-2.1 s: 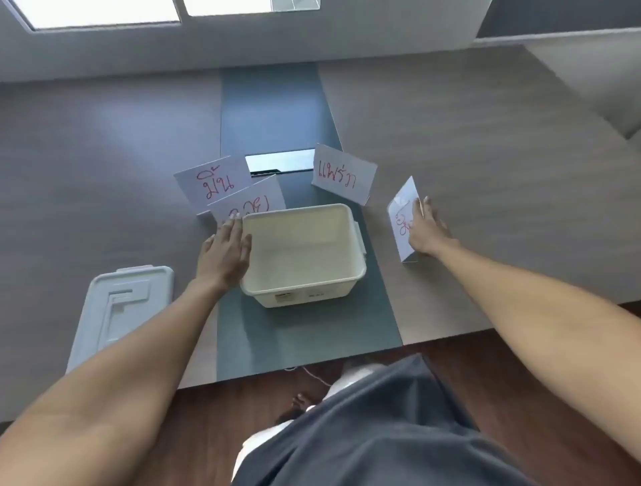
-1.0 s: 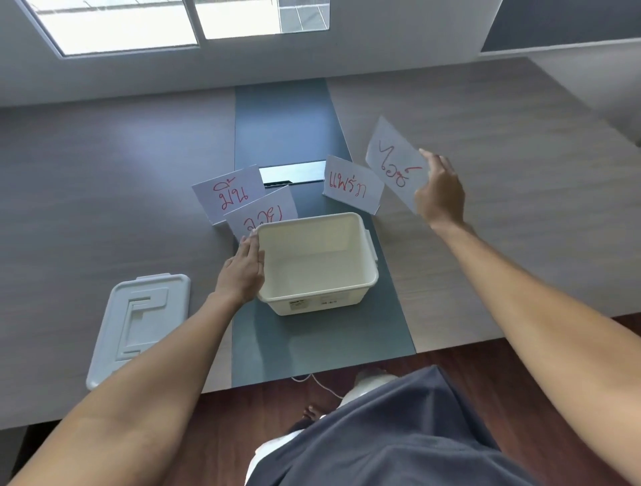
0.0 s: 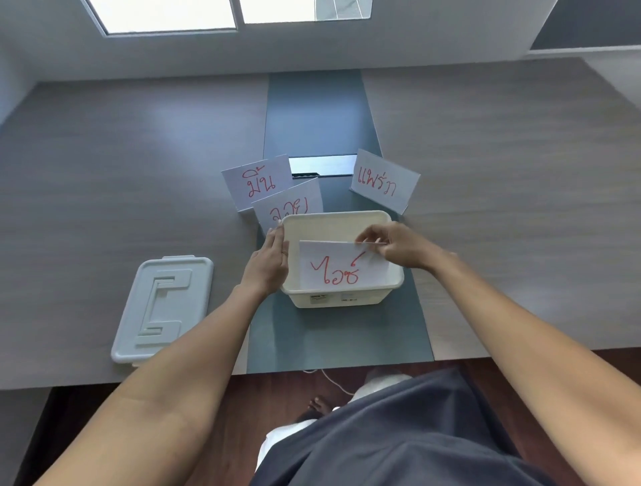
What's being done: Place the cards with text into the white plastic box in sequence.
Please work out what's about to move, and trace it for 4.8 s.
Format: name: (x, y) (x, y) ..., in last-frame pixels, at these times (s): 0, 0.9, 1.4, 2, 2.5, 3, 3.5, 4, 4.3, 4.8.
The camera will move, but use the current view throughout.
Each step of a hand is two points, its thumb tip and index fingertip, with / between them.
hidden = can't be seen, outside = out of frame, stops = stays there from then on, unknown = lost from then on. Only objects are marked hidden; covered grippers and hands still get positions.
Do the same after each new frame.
white card with red text ไอซ์: (342, 267) (339, 291) (339, 291) (339, 291) (339, 291) (339, 291) (339, 291) (339, 291) hidden hidden
white card with red text จอย: (288, 205) (288, 205) (288, 205) (287, 208) (298, 194) (312, 174) (329, 232) (342, 260) (337, 281) (333, 290)
left hand: (286, 241)/(282, 220) (285, 242)/(282, 220) (281, 245)/(275, 225) (279, 249)/(273, 227) stops
right hand: (376, 247)/(359, 245) (354, 242)/(344, 245) (322, 198)/(312, 186) (305, 193)/(298, 185) (328, 182)/(316, 182) (350, 163)/(343, 168) (360, 216)/(350, 220) (368, 240)/(357, 240) (359, 267)/(352, 268) (352, 276)/(351, 283)

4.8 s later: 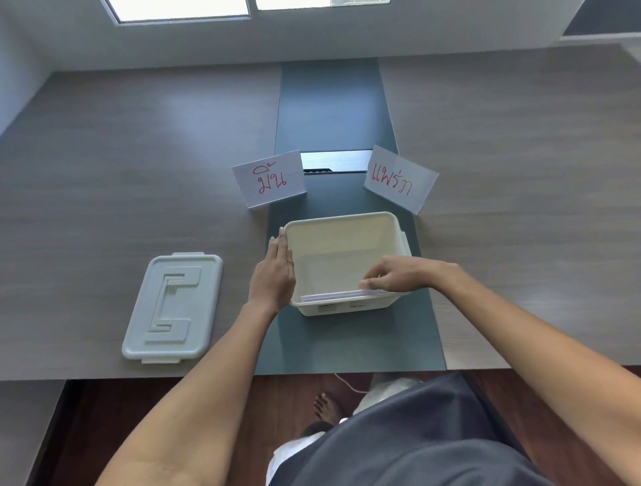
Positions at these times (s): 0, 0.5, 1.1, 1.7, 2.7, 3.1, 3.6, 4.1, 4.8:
white card with red text แพร่วา: (400, 179) (400, 179) (400, 179) (393, 171) (361, 214) (357, 256) (352, 280) stops
left hand: (287, 253)/(284, 229) (292, 246)/(289, 221) (295, 240)/(293, 215) stops
right hand: (363, 281)/(362, 287) (379, 198)/(376, 200) (406, 177)/(417, 154) (414, 178)/(413, 172) (386, 189)/(377, 194) (380, 234)/(368, 235) (377, 275)/(368, 275) (351, 201)/(341, 197) (304, 170)/(298, 146)

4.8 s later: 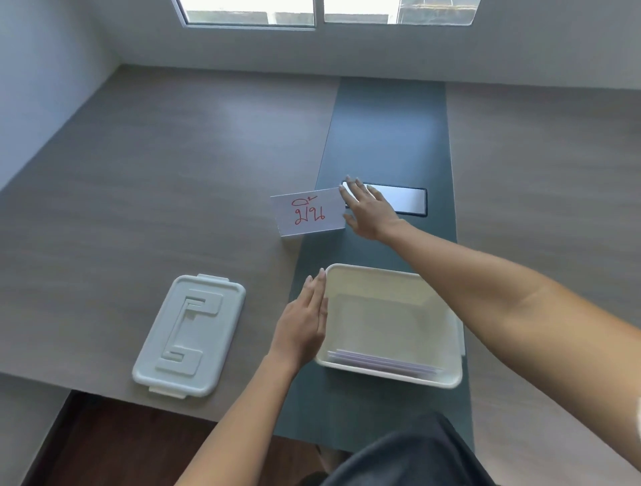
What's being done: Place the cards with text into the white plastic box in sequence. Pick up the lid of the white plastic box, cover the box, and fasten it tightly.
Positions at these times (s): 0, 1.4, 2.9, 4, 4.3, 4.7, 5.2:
white card with red text มิ้น: (309, 211) (372, 209) (377, 356) hidden hidden hidden hidden
left hand: (325, 298)/(324, 269) (322, 303)/(323, 272) (326, 298)/(323, 271) (217, 308)/(195, 282) (172, 333)/(143, 315) (165, 375)/(132, 369) (175, 380)/(141, 384)
right hand: (347, 212)/(344, 185) (423, 203)/(406, 194) (418, 361)/(403, 356) (291, 272)/(290, 237) (243, 284)/(240, 253) (213, 290)/(212, 266) (208, 296)/(217, 277)

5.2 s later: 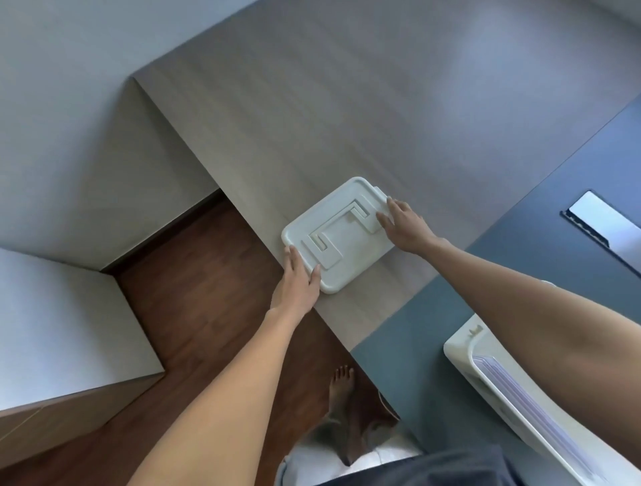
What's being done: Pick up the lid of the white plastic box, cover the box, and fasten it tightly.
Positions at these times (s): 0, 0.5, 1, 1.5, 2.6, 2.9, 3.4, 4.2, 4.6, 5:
white plastic box: (536, 406) (536, 406) (536, 406) (536, 406) (536, 406) (536, 406) (536, 406) (536, 406) (536, 406) (527, 423)
white plastic lid with handle: (339, 234) (348, 240) (410, 223) (567, 264) (591, 385) (582, 388) (575, 391) (572, 385) (574, 386) (580, 382)
left hand: (318, 265)/(290, 246) (306, 258)/(308, 260) (337, 234)/(326, 240) (459, 222)/(458, 223) (522, 306)/(519, 279) (513, 308)/(515, 280) (498, 311)/(503, 285) (508, 300)/(493, 297) (510, 301)/(508, 292) (530, 305)/(519, 298)
right hand: (380, 214)/(391, 201) (402, 197)/(403, 221) (493, 187)/(496, 217) outside outside outside outside outside outside outside

